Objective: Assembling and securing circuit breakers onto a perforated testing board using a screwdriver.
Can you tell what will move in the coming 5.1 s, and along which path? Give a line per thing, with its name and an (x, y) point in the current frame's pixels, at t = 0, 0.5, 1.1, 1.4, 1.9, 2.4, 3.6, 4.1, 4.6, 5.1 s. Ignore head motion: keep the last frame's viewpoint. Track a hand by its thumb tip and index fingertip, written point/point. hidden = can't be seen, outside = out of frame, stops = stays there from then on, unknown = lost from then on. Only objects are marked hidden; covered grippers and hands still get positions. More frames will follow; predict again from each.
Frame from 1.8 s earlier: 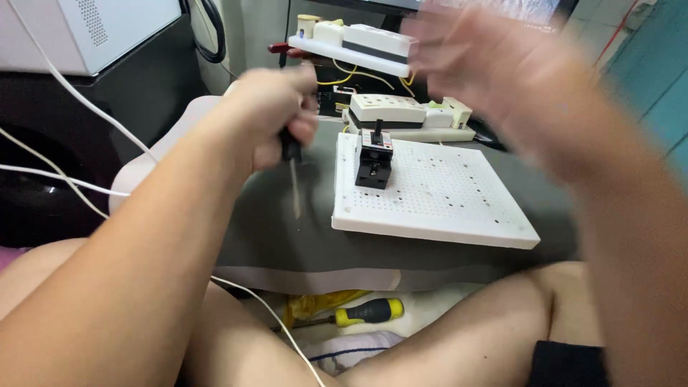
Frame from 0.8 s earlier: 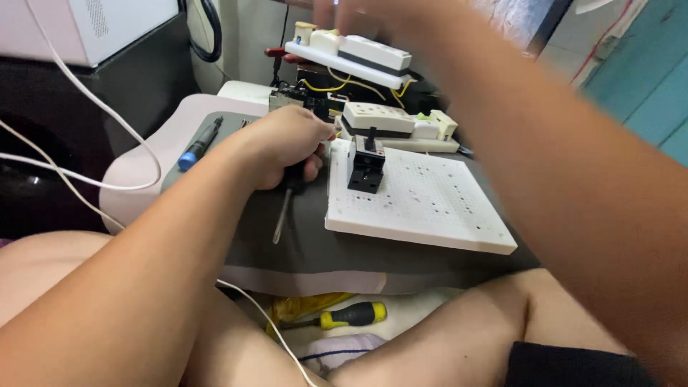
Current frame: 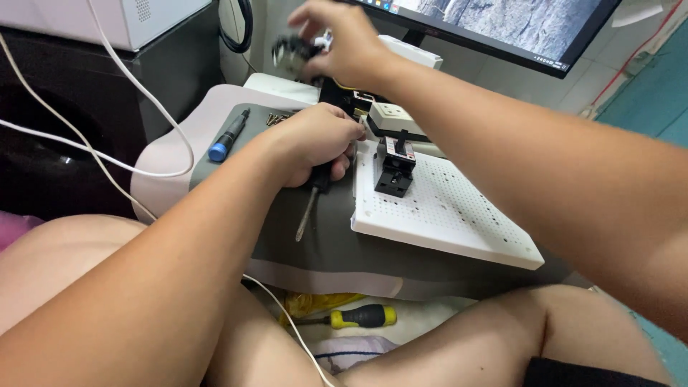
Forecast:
black circuit breaker without label: (299, 56) (469, 135) (461, 181) (462, 185) (463, 184) (462, 186) (470, 175) (475, 183) (471, 179) (467, 179)
left hand: (360, 130)/(359, 142) (366, 127)/(368, 143) (369, 130)/(370, 143) (371, 130)/(373, 144) (371, 129)/(374, 144) (248, 103)/(251, 92) (307, 85)/(306, 84) (483, 156)/(483, 157) (477, 153)/(478, 162) (450, 136)/(453, 143)
right hand: (309, 72)/(295, 29) (481, 145)/(440, 94) (456, 206)/(449, 136) (456, 211)/(459, 133) (462, 215)/(457, 143) (463, 213)/(457, 145) (475, 184)/(460, 152) (473, 183)/(454, 164) (472, 182)/(453, 160) (472, 193)/(459, 155)

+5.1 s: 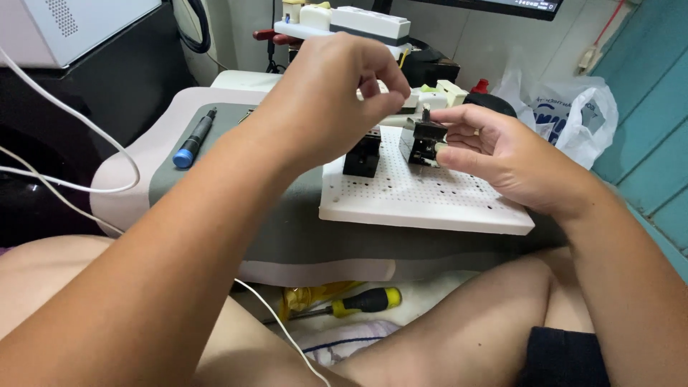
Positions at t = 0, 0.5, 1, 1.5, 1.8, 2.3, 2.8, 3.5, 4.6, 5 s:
black-handled screwdriver: hidden hidden (259, 164) (255, 177) (254, 177) (254, 176) (261, 174) (435, 140) (453, 104) (460, 88)
black circuit breaker without label: (424, 142) (425, 145) (426, 147) (426, 147) (426, 149) (424, 153) stops
left hand: (400, 98)/(405, 106) (384, 84)/(394, 91) (325, 84)/(341, 99) (299, 111)/(323, 124) (298, 110)/(320, 126) (300, 112)/(322, 127) (303, 103)/(325, 116) outside/(438, 7) unknown
right hand: (439, 157)/(426, 119) (438, 166)/(430, 118) (442, 168)/(433, 119) (444, 168)/(432, 119) (444, 171)/(431, 119) (442, 183)/(431, 123) (441, 182)/(430, 125) (441, 181)/(430, 131) stops

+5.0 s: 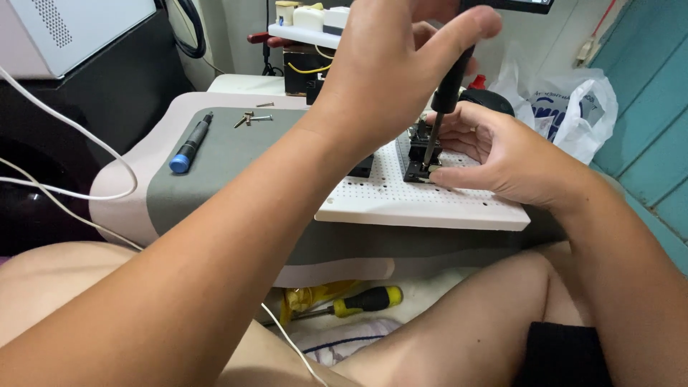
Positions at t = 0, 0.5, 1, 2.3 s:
left hand: (488, 16)/(475, 28) (488, 27)/(463, 27) (498, 37)/(461, 22) (494, 24)/(452, 37)

